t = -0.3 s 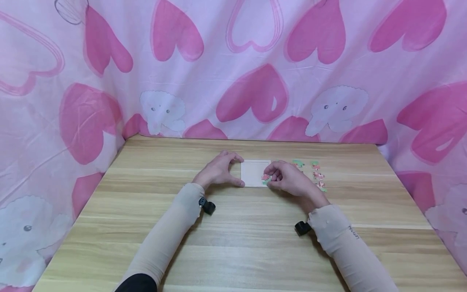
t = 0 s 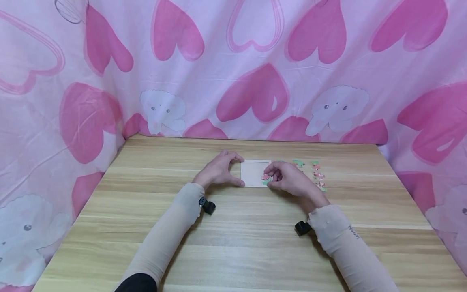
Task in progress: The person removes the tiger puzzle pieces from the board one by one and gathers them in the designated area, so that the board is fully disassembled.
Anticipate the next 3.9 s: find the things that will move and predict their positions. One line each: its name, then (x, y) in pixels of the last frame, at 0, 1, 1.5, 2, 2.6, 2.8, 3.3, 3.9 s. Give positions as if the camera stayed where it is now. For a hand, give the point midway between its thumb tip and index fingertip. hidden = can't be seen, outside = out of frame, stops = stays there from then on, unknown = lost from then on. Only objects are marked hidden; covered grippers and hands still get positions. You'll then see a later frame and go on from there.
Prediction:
pink and green puzzle piece: (266, 179) (268, 175) (277, 165) (288, 162) (286, 181) (285, 186) stops
right hand: (268, 181) (270, 176) (279, 167) (291, 163) (289, 182) (288, 187) stops

